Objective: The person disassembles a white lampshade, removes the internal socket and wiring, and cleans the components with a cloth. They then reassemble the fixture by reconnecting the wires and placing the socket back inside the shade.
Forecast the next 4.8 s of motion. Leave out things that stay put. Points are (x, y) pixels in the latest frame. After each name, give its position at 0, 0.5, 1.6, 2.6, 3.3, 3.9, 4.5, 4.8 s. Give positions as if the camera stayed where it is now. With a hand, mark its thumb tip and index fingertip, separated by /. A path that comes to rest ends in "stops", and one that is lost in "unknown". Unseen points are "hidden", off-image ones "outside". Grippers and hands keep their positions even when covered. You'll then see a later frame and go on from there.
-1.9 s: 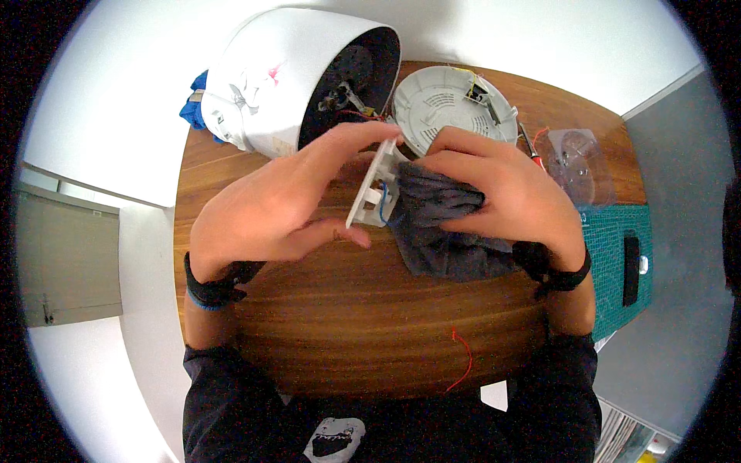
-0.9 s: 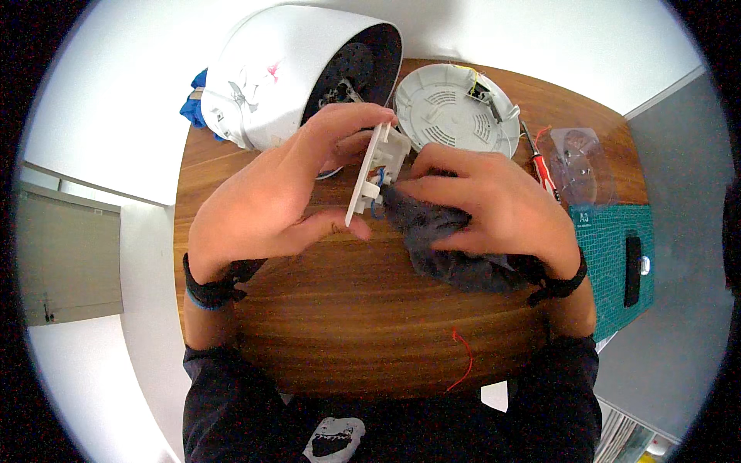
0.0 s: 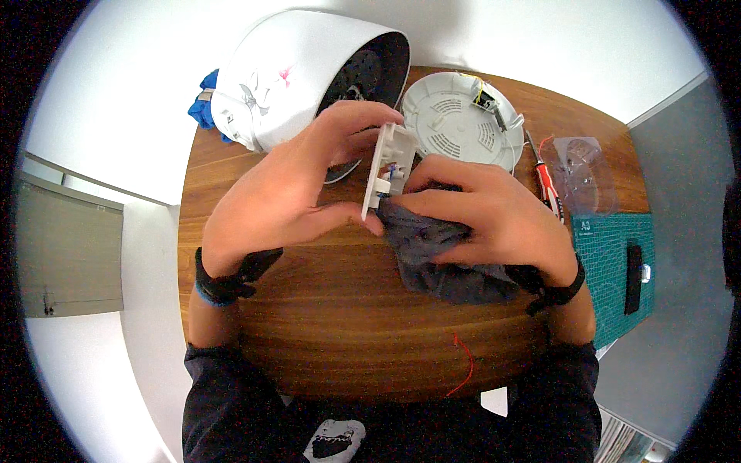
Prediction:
white control panel with blue wire: (389, 169) (388, 174) (391, 181) (419, 192) (417, 173) (418, 176) (416, 166) (417, 166)
dark gray cloth: (442, 252) (450, 230) (454, 213) (460, 224) (475, 209) (466, 245) (469, 237) (479, 249)
left hand: (368, 226)/(393, 115) (371, 236)/(387, 117) (370, 232)/(403, 125) (410, 239)/(427, 135) (417, 221)/(422, 124) (431, 227)/(422, 134) (431, 215)/(411, 124) (429, 211)/(410, 120)
right hand: (438, 252)/(400, 205) (455, 216)/(437, 162) (454, 197)/(448, 132) (471, 210)/(454, 149) (475, 163)/(477, 98) (464, 225)/(443, 171) (463, 211)/(451, 147) (480, 224)/(463, 167)

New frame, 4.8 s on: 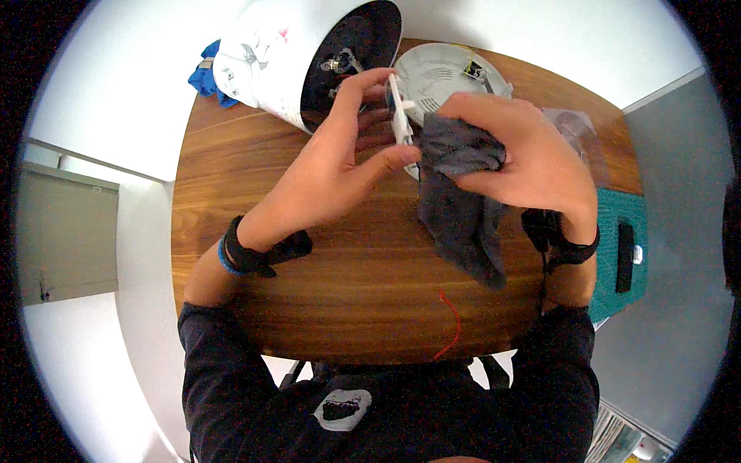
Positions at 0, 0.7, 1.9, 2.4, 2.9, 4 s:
white control panel with blue wire: (401, 115) (389, 100) (411, 138) (399, 139) (390, 104) (395, 131)
dark gray cloth: (461, 194) (460, 180) (451, 169) (444, 181) (452, 170) (433, 212)
left hand: (412, 157)/(395, 74) (402, 134)/(382, 54) (408, 159)/(404, 115) (405, 164)/(403, 107) (392, 129)/(379, 74) (399, 167)/(396, 90)
right hand: (462, 171)/(444, 115) (454, 145)/(439, 99) (445, 123)/(441, 66) (438, 151)/(414, 103) (445, 128)/(439, 64) (442, 216)/(399, 175)

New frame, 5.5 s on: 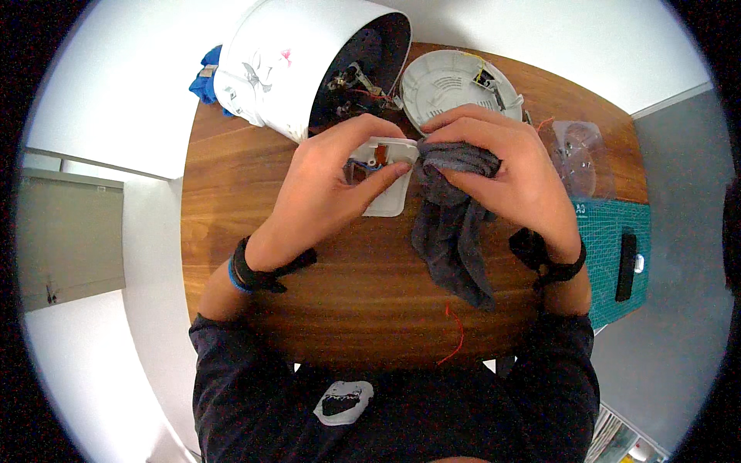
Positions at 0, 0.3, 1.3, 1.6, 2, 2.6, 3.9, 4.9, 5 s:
white control panel with blue wire: (382, 171) (383, 168) (387, 156) (382, 151) (389, 156) (388, 150) (417, 169) (388, 129) (386, 132)
left hand: (401, 166)/(396, 136) (401, 164)/(398, 136) (392, 157)/(403, 141) (382, 151)/(401, 134) (391, 160)/(412, 142) (374, 155)/(409, 130) (385, 173)/(420, 152) (377, 144)/(396, 108) (378, 145)/(399, 108)
right hand: (446, 173)/(437, 141) (442, 173)/(436, 141) (432, 172)/(430, 138) (433, 170)/(431, 139) (437, 177)/(441, 143) (438, 166)/(439, 132) (444, 171)/(435, 135) (448, 150)/(446, 104) (448, 150)/(447, 104)

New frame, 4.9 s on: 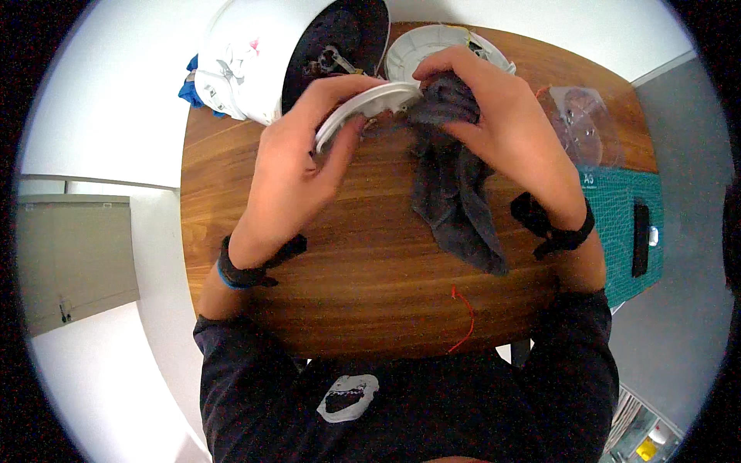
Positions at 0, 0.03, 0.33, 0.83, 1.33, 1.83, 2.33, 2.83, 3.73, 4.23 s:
white control panel with blue wire: (367, 104) (366, 107) (364, 112) (357, 103) (366, 120) (337, 87) (345, 76) (344, 77) (355, 92) (376, 127)
dark gray cloth: (453, 174) (453, 173) (451, 174) (465, 161) (452, 170) (465, 176) (449, 188) (443, 183) (445, 166) (446, 169)
left hand: (358, 122)/(372, 81) (360, 122)/(376, 81) (354, 116)/(366, 77) (341, 104)/(326, 87) (348, 115)/(365, 76) (322, 99)/(327, 78) (365, 124)/(350, 54) (371, 131)/(351, 58) (351, 137)/(354, 104) (352, 159)/(368, 128)
right hand: (436, 121)/(426, 72) (435, 121)/(427, 71) (441, 121)/(431, 76) (466, 75)/(475, 45) (440, 121)/(433, 85) (493, 82)/(498, 58) (432, 134)/(408, 115) (433, 121)/(413, 111) (440, 95)/(431, 61) (432, 103)/(426, 60)

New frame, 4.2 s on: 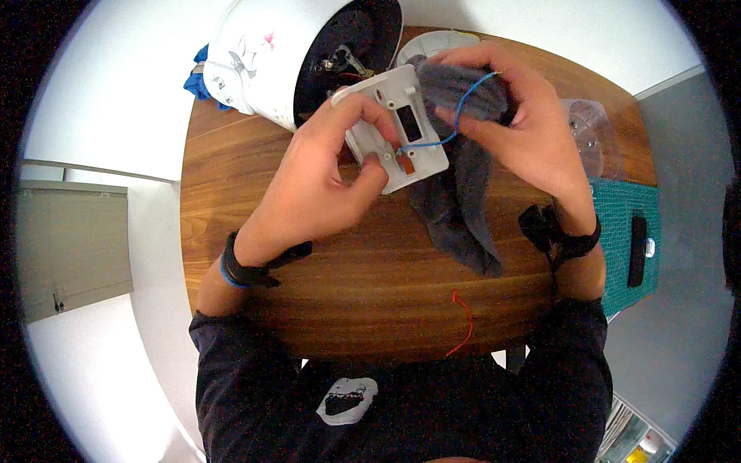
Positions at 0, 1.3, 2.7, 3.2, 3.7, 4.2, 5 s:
white control panel with blue wire: (390, 130) (405, 142) (379, 130) (389, 148) (402, 154) (411, 176) (391, 183)
dark gray cloth: (461, 176) (459, 205) (454, 194) (458, 196) (466, 222) stops
round white vented base cover: (442, 50) (442, 50) (442, 50) (442, 50) (442, 50) (442, 50) (458, 82)
left hand: (364, 161)/(383, 131) (370, 133)/(353, 134) (358, 113)/(350, 92) (375, 134)/(368, 111) (385, 153)/(406, 120) (397, 184)/(408, 162) (379, 203)/(392, 177)
right hand: (448, 109)/(444, 67) (451, 153)/(421, 123) (449, 158)/(445, 124) (459, 140)/(458, 116) (457, 142)/(444, 96) (442, 183)/(443, 162) (494, 144)/(483, 117)

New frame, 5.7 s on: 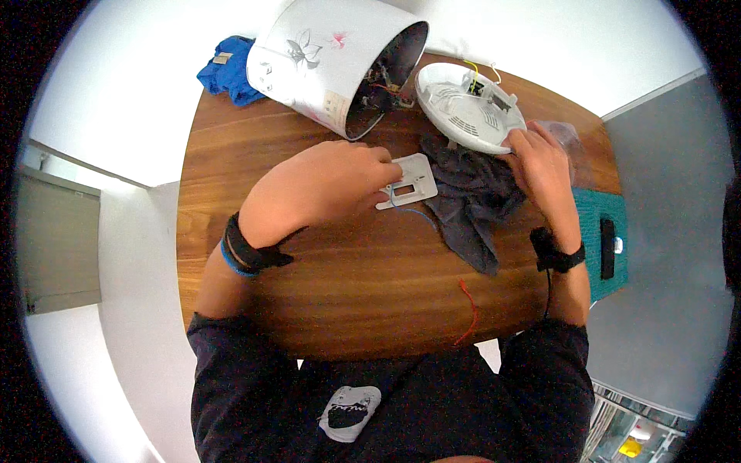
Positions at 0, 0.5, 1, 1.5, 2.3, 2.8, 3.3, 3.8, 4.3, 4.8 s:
round white vented base cover: (469, 109) (472, 151) (464, 157) (463, 141) (471, 136) stops
small metal plate with white wires: (499, 100) (499, 100) (499, 100) (484, 112) (495, 115) (478, 148) (470, 154) (448, 177) (440, 182) (440, 155)
left hand: (377, 197)/(388, 179) (402, 185)/(421, 166) (399, 188)/(406, 174) (408, 165)/(413, 154) (435, 174)/(447, 123) (417, 152)/(426, 138) (391, 157)/(409, 140) (419, 187)/(430, 156) (426, 198)/(428, 168) (422, 172)/(437, 136)
right hand: (510, 154)/(512, 144) (506, 192)/(505, 187) (493, 149)/(497, 134) (499, 111)/(494, 104) (502, 123)/(499, 103) (468, 165)/(452, 133) (471, 155)/(459, 129) (460, 172)/(453, 153) (450, 178)/(445, 161) (437, 177)/(441, 149)

